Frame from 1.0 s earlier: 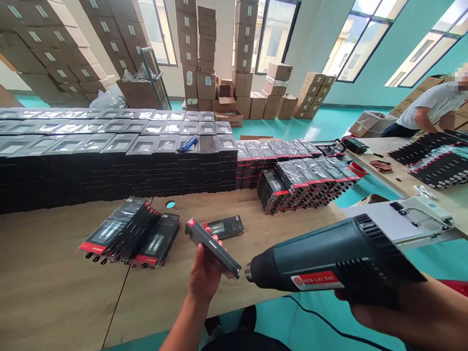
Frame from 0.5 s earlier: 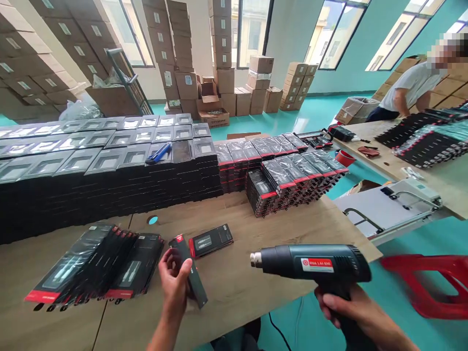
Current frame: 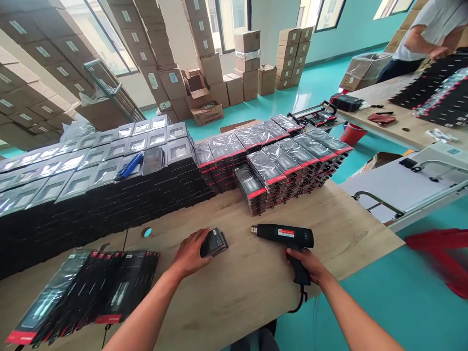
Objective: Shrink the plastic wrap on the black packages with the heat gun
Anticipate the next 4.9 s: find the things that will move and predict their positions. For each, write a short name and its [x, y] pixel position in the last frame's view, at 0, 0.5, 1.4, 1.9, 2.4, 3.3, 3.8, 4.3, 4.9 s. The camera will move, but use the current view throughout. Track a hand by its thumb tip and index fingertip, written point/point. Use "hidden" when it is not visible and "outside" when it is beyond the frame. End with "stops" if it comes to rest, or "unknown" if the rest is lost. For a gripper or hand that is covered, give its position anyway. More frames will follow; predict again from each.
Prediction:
dark teal heat gun: [287, 237] [289, 239] [289, 239] [291, 232] [300, 262] outside outside outside outside
slim black package with red end: [211, 243] [204, 251] [219, 277] [216, 273] [224, 282] [235, 294] stops
small stack of black packages: [218, 247] [208, 258] [217, 259] [212, 258] stops
left hand: [209, 254]/[208, 231] [185, 255]/[191, 254] [209, 286]/[195, 249] [199, 283]/[192, 271] [207, 296]/[208, 290] [215, 307]/[217, 298] stops

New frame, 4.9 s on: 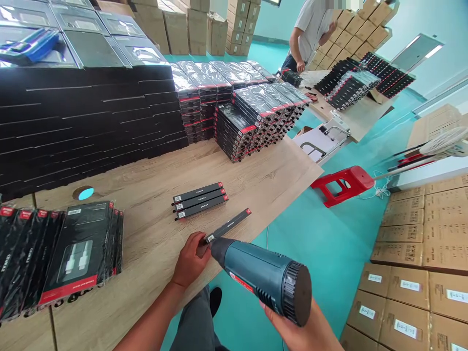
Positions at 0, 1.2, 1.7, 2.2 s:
dark teal heat gun: [263, 275] [281, 269] [295, 254] [262, 286]
right hand: [265, 296]/[264, 280] [274, 287]/[278, 272] [279, 277]/[283, 263] [265, 302]/[267, 286]

